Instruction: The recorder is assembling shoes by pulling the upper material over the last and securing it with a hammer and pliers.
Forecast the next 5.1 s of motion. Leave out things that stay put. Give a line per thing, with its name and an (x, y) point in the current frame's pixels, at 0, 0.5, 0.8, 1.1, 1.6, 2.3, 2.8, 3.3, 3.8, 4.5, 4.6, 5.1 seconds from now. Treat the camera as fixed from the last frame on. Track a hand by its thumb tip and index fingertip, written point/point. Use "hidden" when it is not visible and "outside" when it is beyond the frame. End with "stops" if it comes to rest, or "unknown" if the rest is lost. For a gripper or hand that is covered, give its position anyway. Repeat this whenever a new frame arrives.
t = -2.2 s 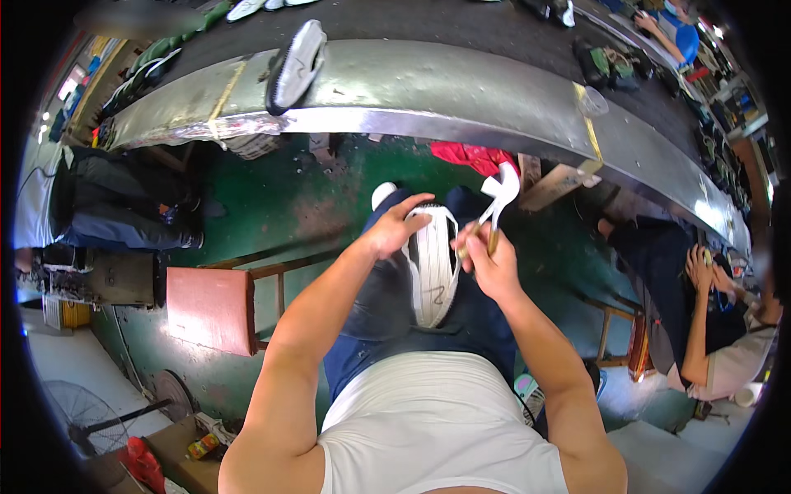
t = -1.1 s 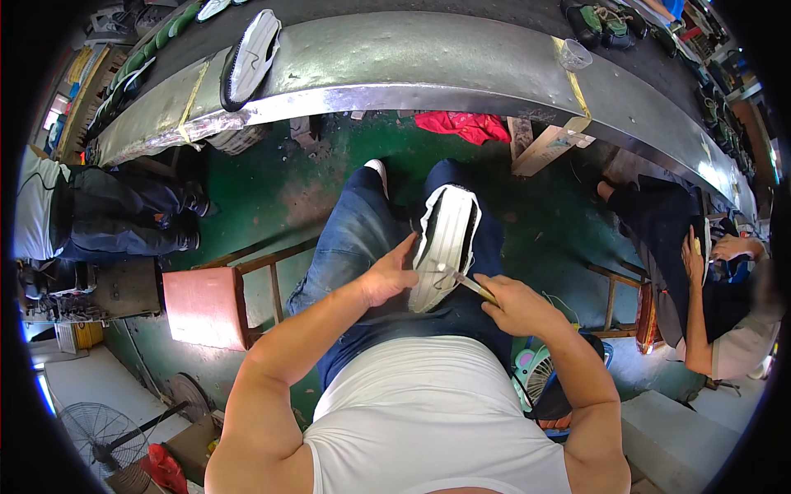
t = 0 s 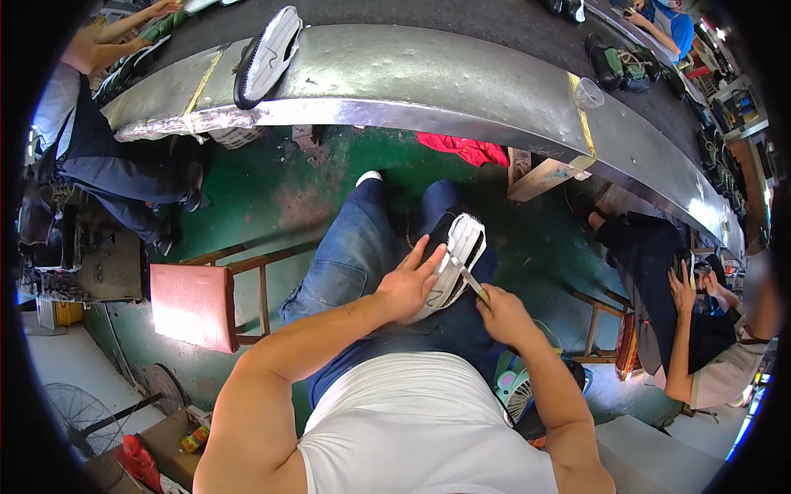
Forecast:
metal lasting pliers: (468, 278) (478, 248) (470, 261) (468, 267) (457, 288) (473, 289) (447, 286) (461, 286) (449, 271) (434, 314) (441, 324) (444, 298)
black shoe on green last: (447, 263) (445, 264) (445, 265) (443, 266) (442, 267) (430, 273) (427, 275) (434, 277) (431, 276) (427, 275) (431, 279) (437, 271)
left hand: (432, 276)/(440, 244) (434, 274)/(449, 245) (433, 280)/(450, 253) (426, 294)/(443, 268) (418, 313)/(417, 253) (421, 228)/(431, 243) (412, 253)/(419, 242) (433, 260)/(442, 237) (432, 267)/(418, 235) (430, 266)/(422, 244) (433, 273)/(421, 247) (424, 304)/(406, 258)
right hand: (478, 303)/(482, 291) (481, 266)/(487, 254) (475, 280)/(482, 276) (475, 289)/(483, 287) (463, 306)/(469, 297) (482, 319)/(481, 308) (453, 311)/(458, 308) (469, 311)/(458, 314) (458, 289)/(465, 292) (458, 336)/(458, 317) (465, 344)/(466, 328) (459, 324)/(466, 318)

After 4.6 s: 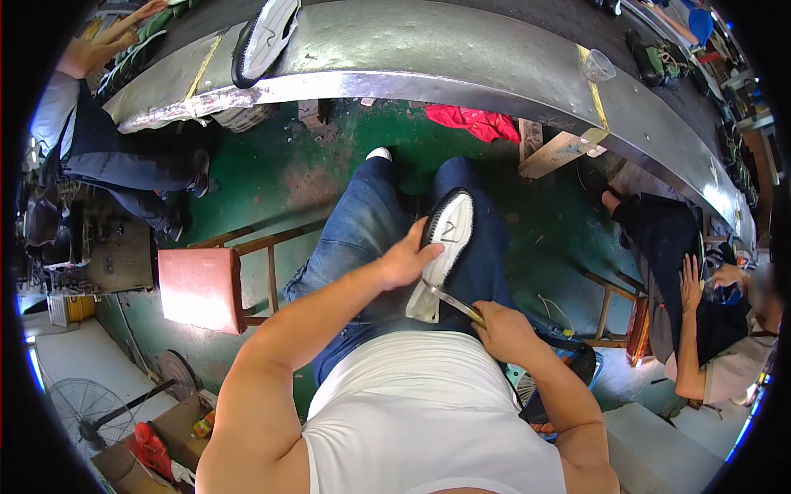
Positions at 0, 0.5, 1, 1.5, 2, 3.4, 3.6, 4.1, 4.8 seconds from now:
metal lasting pliers: (450, 300) (453, 273) (480, 263) (481, 254) (479, 237) (448, 243) (449, 236) (438, 243) (449, 208)
black shoe on green last: (440, 253) (446, 244) (432, 13) outside outside stops
black shoe on green last: (265, 40) (265, 40) (265, 40) (265, 40) (265, 40) (413, 251) (413, 246) (408, 252) (424, 279)
left hand: (441, 247)/(429, 221) (432, 279)/(414, 232) (388, 38)/(392, 31) outside outside (408, 209)/(413, 177) (408, 204)/(411, 176) (398, 209)/(400, 182) (425, 310)/(410, 254)
right hand: (474, 321)/(475, 305) (468, 300)/(475, 294) (487, 282)/(475, 289) (492, 265)/(470, 281) (486, 253)/(471, 263) (446, 277)/(436, 275) (446, 265)/(443, 263) (466, 274)/(467, 253) (438, 247)/(437, 227)

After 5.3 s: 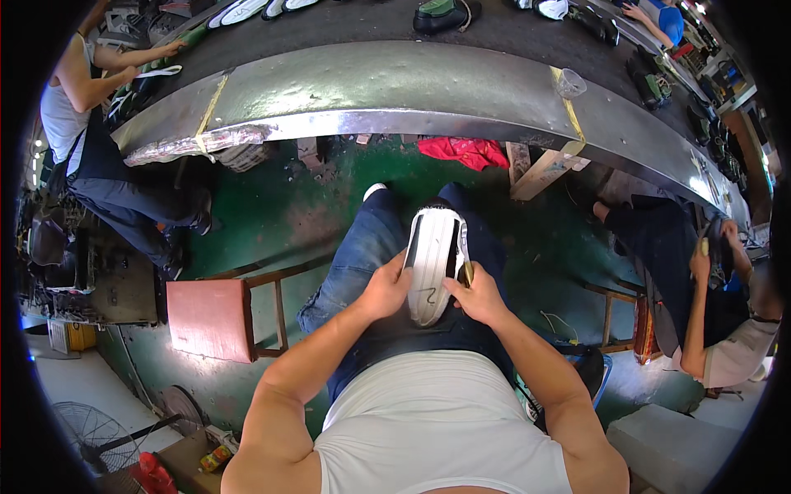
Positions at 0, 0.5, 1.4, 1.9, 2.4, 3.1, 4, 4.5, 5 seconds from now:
metal lasting pliers: (465, 256) (490, 288) (477, 258) (478, 242) (464, 277) (494, 275) (461, 265) (498, 253) (486, 259)
black shoe on green last: (434, 263) (453, 264) (458, 257) (452, 258) (459, 256) (445, 265) stops
left hand: (409, 269)/(417, 256) (433, 302)/(431, 252) (438, 260)/(440, 236) (443, 272)/(457, 246) (437, 301)/(426, 251) (442, 211)/(444, 222) (446, 238)/(439, 235) (454, 244)/(445, 240) (459, 247)/(432, 238)
right hand: (446, 279)/(460, 271) (499, 312)/(502, 296) (486, 285)/(491, 273) (481, 266)/(486, 263) (470, 299)/(478, 296) (497, 308)/(496, 296) (458, 297)/(457, 298) (498, 280)/(491, 287) (493, 287)/(498, 295)

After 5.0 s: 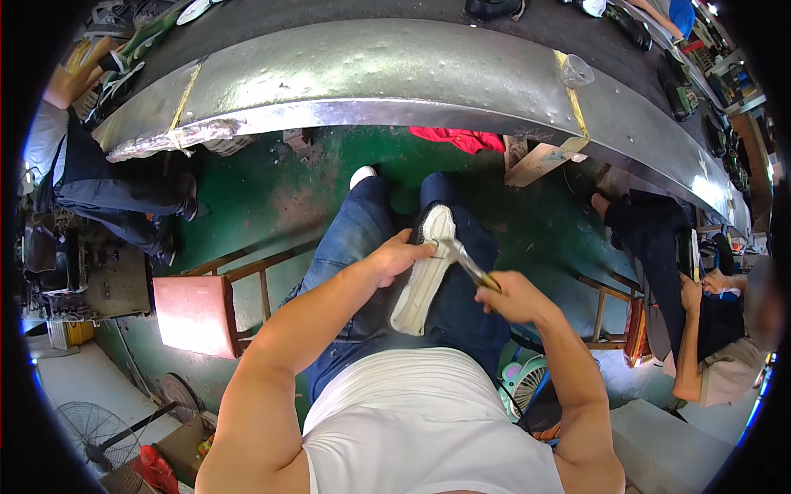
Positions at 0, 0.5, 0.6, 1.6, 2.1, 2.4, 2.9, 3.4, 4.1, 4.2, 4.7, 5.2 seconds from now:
metal lasting pliers: (470, 266) (449, 306) (456, 307) (479, 276) (452, 312) stops
black shoe on green last: (424, 268) (428, 270) (434, 271) (431, 265) (398, 145) (399, 143) (400, 138) (400, 141) (401, 131) (402, 131) outside (531, 6)
left hand: (443, 245)/(417, 231) (440, 253)/(429, 236) (433, 274)/(422, 236) (417, 293)/(403, 251) (357, 131)/(419, 133) unknown
right hand: (478, 290)/(483, 297) (467, 324)/(468, 309) (471, 331)/(473, 319) (480, 299)/(478, 308) (466, 335)/(478, 315) (470, 299)/(475, 276) (421, 225)/(412, 215) (423, 225)/(417, 213) (421, 168)/(423, 147) (476, 131)/(472, 117) (512, 122)/(528, 99) (521, 125)/(533, 110)

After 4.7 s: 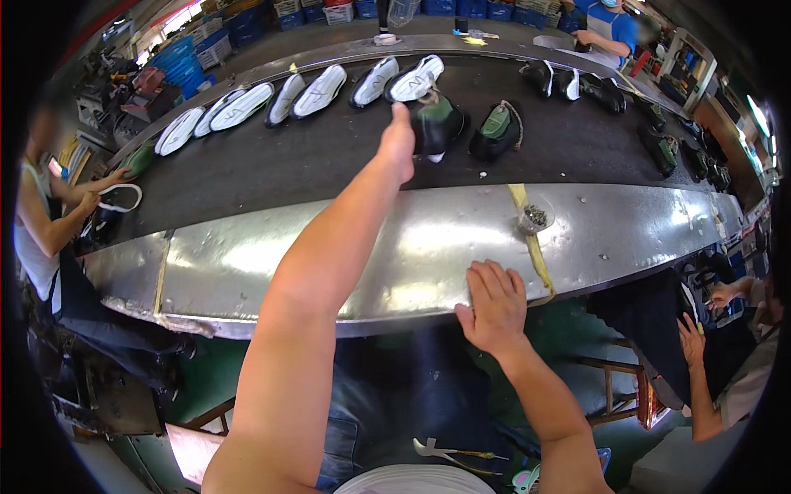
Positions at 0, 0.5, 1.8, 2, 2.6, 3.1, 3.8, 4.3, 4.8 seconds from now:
metal lasting pliers: (450, 454) (450, 454) (450, 454) (450, 454) (450, 454) (446, 450) (430, 426) (418, 409) (429, 416)
black shoe on green last: (434, 123) (479, 125) stops
black shoe with white insole marked 5: (243, 106) (243, 106) (275, 103) (268, 118) (278, 350) (407, 432) (393, 428) (391, 432) (395, 424)
left hand: (408, 107)/(428, 123) (372, 114)/(370, 122) (264, 110)/(258, 120) (263, 130)/(257, 138) (283, 409)/(277, 367) (440, 435)/(422, 391) (375, 421)/(370, 389) (367, 418)/(367, 392) (376, 409)/(376, 384)
right hand: (463, 303)/(477, 271) (472, 308)/(485, 280) (469, 316)/(484, 286) (458, 318)/(480, 289) (445, 398)/(454, 362) (461, 483)/(460, 456) (430, 481)/(421, 467) (423, 452)/(421, 444) (439, 462)/(441, 454)

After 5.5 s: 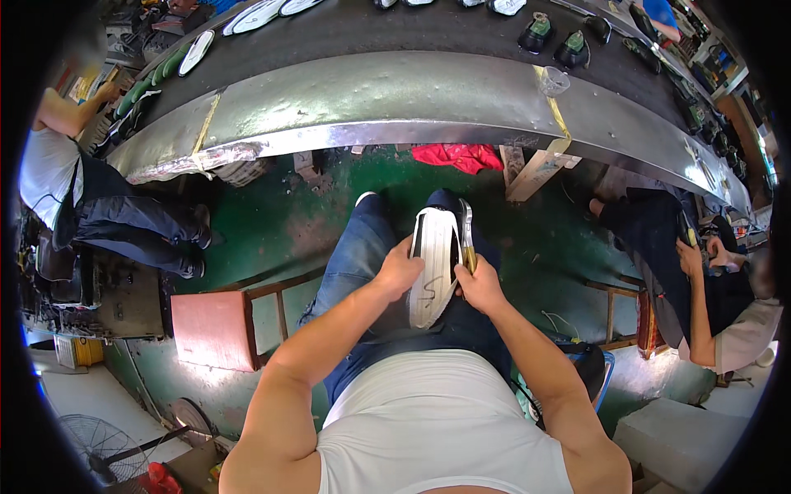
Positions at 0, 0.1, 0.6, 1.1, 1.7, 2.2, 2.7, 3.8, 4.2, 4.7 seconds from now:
metal lasting pliers: (467, 237) (467, 239) (479, 285) (454, 286) (460, 262) (462, 239) (462, 271) (477, 296) (459, 314) (504, 301)
black shoe with white insole marked 5: (433, 267) (434, 267) (441, 267) (442, 267) (445, 259) (442, 263) (437, 266) (379, 276) (378, 290) (424, 281)
left hand: (420, 261)/(421, 229) (419, 269)/(426, 238) (434, 302)/(417, 257) (415, 266)/(422, 259) (430, 268)/(429, 243) (441, 277)/(444, 244) (428, 306)/(417, 259) (348, 234)/(386, 226) (342, 254)/(376, 246) (429, 263)/(424, 241)
right hand: (451, 269)/(461, 265) (454, 276)/(464, 266) (489, 309)/(491, 286) (477, 310)/(479, 295) (480, 289)/(481, 269) (473, 259)/(479, 256) (476, 295)/(477, 299) (498, 323)/(490, 293) (494, 334)/(480, 309) (508, 336)/(501, 327)

